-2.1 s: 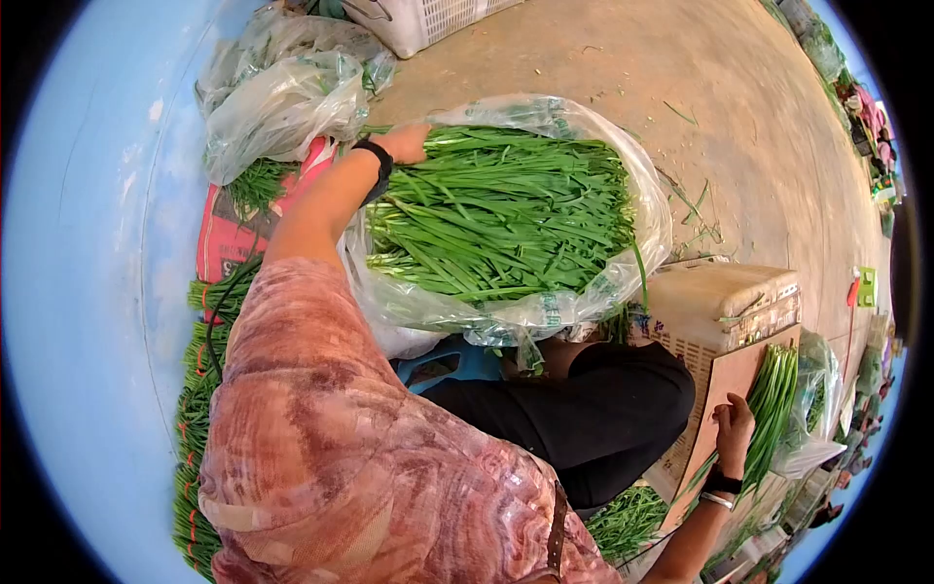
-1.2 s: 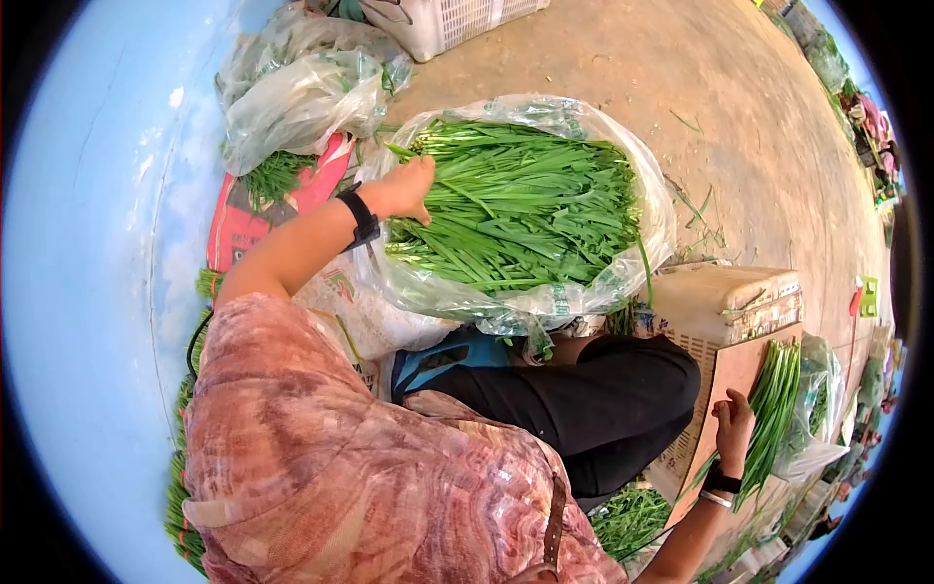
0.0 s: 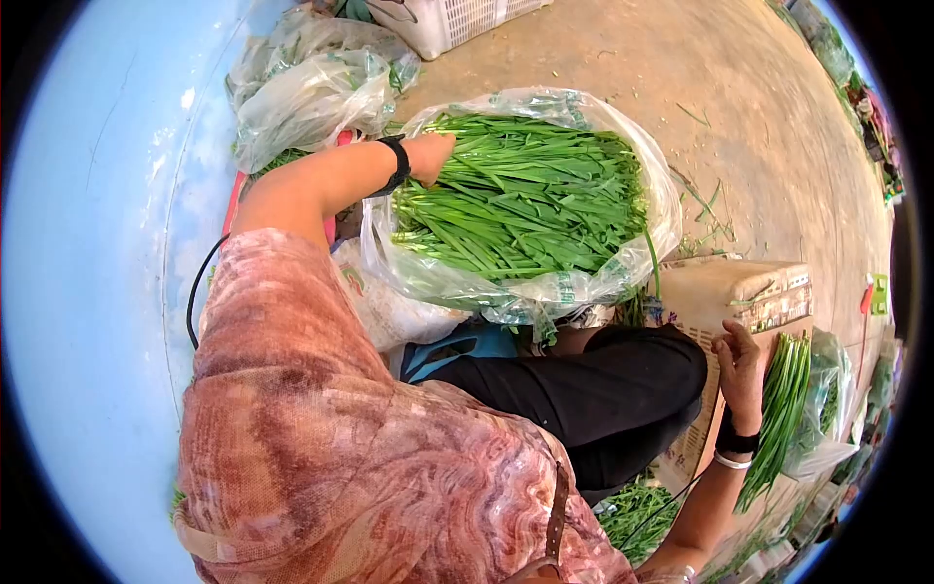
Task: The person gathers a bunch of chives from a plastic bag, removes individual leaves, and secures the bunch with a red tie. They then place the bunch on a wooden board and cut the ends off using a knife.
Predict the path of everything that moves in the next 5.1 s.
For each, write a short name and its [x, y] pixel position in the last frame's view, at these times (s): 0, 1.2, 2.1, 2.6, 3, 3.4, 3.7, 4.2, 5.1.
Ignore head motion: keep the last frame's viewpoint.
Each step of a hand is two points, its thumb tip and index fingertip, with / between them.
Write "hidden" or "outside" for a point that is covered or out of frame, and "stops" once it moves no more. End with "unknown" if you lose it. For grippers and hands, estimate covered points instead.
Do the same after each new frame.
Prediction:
bunch of green chives: [504, 164] [480, 173] [590, 169] [767, 298] [780, 344] [698, 434] [692, 476] [678, 553] [663, 544]
left hand: [428, 182]/[441, 148] [485, 173]/[488, 174] [460, 210]/[470, 171] [549, 200]/[555, 125] [753, 358]/[767, 334] [703, 459]/[679, 462] [630, 507]/[641, 487] [645, 554]/[651, 542] [650, 540]/[640, 536]
right hand: [721, 343]/[726, 325] [459, 187]/[484, 104] [643, 154]/[663, 132] [820, 278]/[833, 263] [873, 335]/[870, 307] [787, 396]/[789, 389] [753, 475]/[755, 467] outside/[681, 578] [640, 574]/[644, 568]

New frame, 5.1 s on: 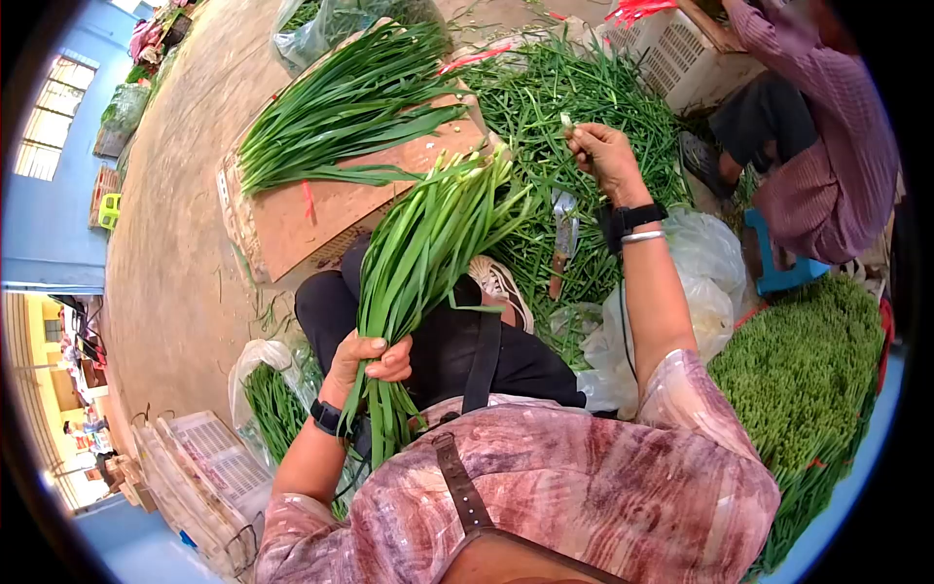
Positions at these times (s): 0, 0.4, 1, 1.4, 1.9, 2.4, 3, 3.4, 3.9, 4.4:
bunch of green chives: [416, 255] [409, 247] [417, 254] [421, 254] [431, 252] [443, 252] [436, 244] [437, 243] [414, 240] [398, 236]
left hand: [380, 338]/[393, 344] [394, 340]/[395, 315] [407, 339]/[401, 317] [410, 344]/[401, 321] [422, 340]/[415, 313] [418, 337]/[418, 324] [399, 320]/[399, 296] [395, 315]/[397, 294] [354, 292]/[358, 251] [353, 292]/[356, 268]
right hand: [569, 136]/[562, 132] [538, 188]/[539, 170] [541, 196]/[538, 178] [620, 140]/[609, 135] [516, 188]/[530, 144] [556, 140]/[568, 128] [539, 145]/[530, 140] [543, 138]/[547, 120] [513, 174]/[505, 166] [573, 149]/[584, 135]

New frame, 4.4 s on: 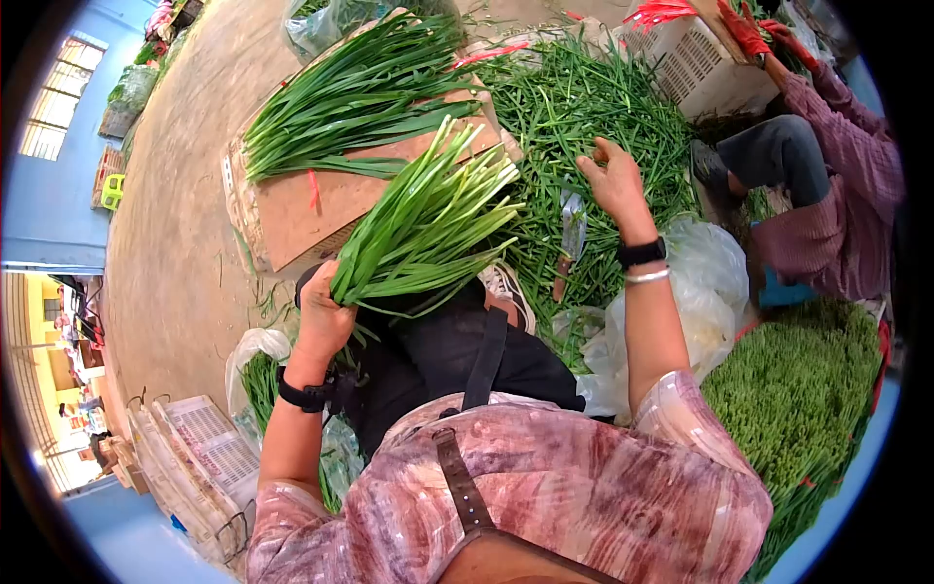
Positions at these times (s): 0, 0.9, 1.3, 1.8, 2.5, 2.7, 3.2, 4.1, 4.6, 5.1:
bunch of green chives: [406, 234] [406, 237] [404, 251] [398, 248] [385, 241] [381, 230] [378, 233] [381, 226] [376, 222] [374, 221]
left hand: [357, 288]/[361, 264] [368, 296]/[368, 270] [362, 305]/[365, 281] [330, 292]/[343, 254] [339, 304]/[339, 275] [341, 295]/[339, 266] [335, 310]/[332, 284] [341, 303]/[338, 283] [335, 298]/[331, 282] [329, 287]/[324, 280]
right hand: [587, 153]/[599, 140] [519, 149]/[523, 128] [482, 203]/[470, 196] [516, 183]/[505, 184] [515, 201]/[524, 180] [471, 191]/[478, 191] [541, 144]/[541, 132] [495, 180]/[485, 172] [577, 147]/[570, 153] [515, 223]/[503, 220]

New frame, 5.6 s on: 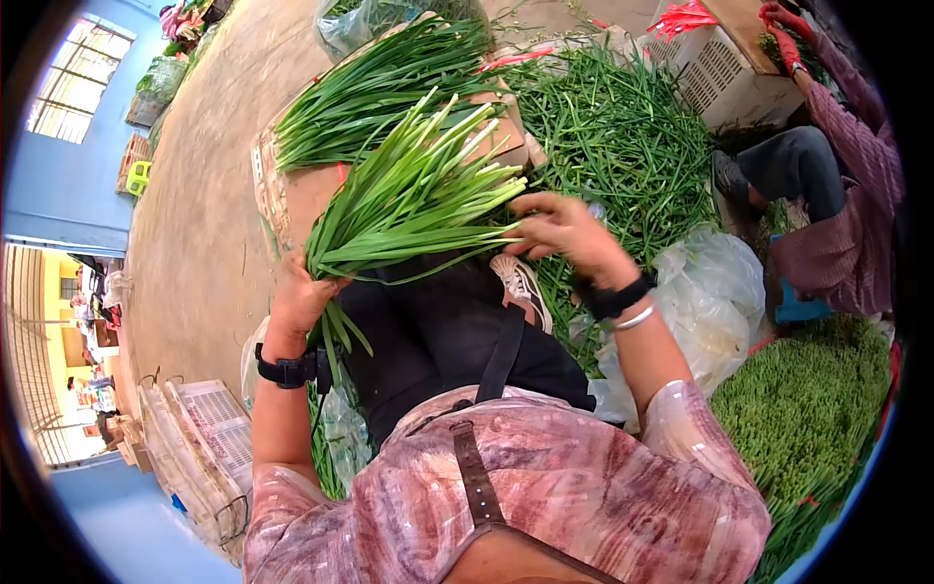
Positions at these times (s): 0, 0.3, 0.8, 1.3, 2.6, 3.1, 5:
bunch of green chives: [397, 207] [398, 220] [382, 207] [400, 196] [373, 238] [379, 235] [388, 254]
left hand: [349, 272]/[346, 264] [348, 283]/[349, 269] [333, 275]/[334, 255] [333, 249]/[337, 213] [336, 234]/[319, 186] [328, 248]/[335, 197] [326, 273]/[354, 225]
right hand: [524, 221]/[513, 213] [560, 206]/[561, 207] [671, 164]/[670, 159] [535, 222]/[530, 212] [484, 234]/[488, 229] [592, 194]/[598, 197] [627, 200]/[631, 190]

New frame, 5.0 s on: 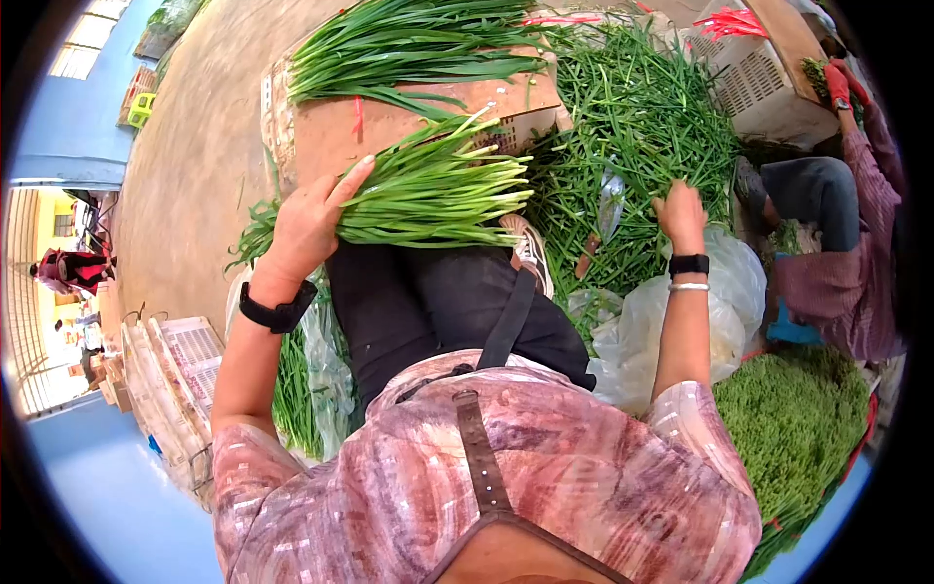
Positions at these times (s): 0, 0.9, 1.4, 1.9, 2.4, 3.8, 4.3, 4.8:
bunch of green chives: [406, 197] [400, 204] [390, 213] [405, 231] [394, 239] [400, 251] stops
left hand: [333, 211]/[372, 160] [332, 216]/[366, 168] [333, 222]/[343, 172] [343, 248]/[376, 217] [339, 255]/[368, 233] [349, 267]/[382, 245] stops
right hand: [657, 183]/[661, 174] [602, 214]/[604, 210] [528, 205]/[518, 196] [589, 158]/[590, 135] [591, 160]/[592, 154] [582, 215]/[588, 208] [526, 187]/[533, 188] [513, 205]/[512, 212]

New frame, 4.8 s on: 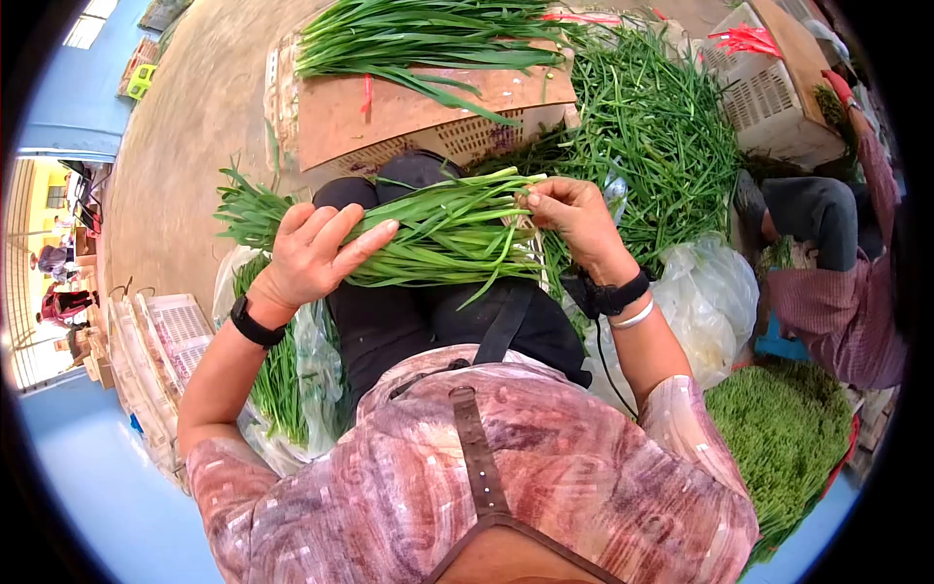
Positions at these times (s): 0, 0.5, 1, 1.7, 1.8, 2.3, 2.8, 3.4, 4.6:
bunch of green chives: [412, 234] [412, 235] [409, 240] [407, 244] [403, 257] [415, 266] [417, 262] [422, 264] [473, 198]
left hand: [355, 248]/[395, 222] [351, 247]/[388, 224] [354, 246]/[391, 222] [354, 255]/[391, 235] [353, 253]/[377, 230] [361, 267]/[395, 248] [361, 262]/[395, 243] [363, 262]/[402, 242] [460, 131]/[472, 120]
right hand: [527, 197]/[524, 204] [637, 210]/[641, 209] [506, 237]/[511, 230] [505, 252]/[491, 224] [503, 290]/[483, 262] [463, 208]/[474, 198] [521, 215]/[525, 223] [511, 235]/[505, 232] [449, 191]/[448, 154]

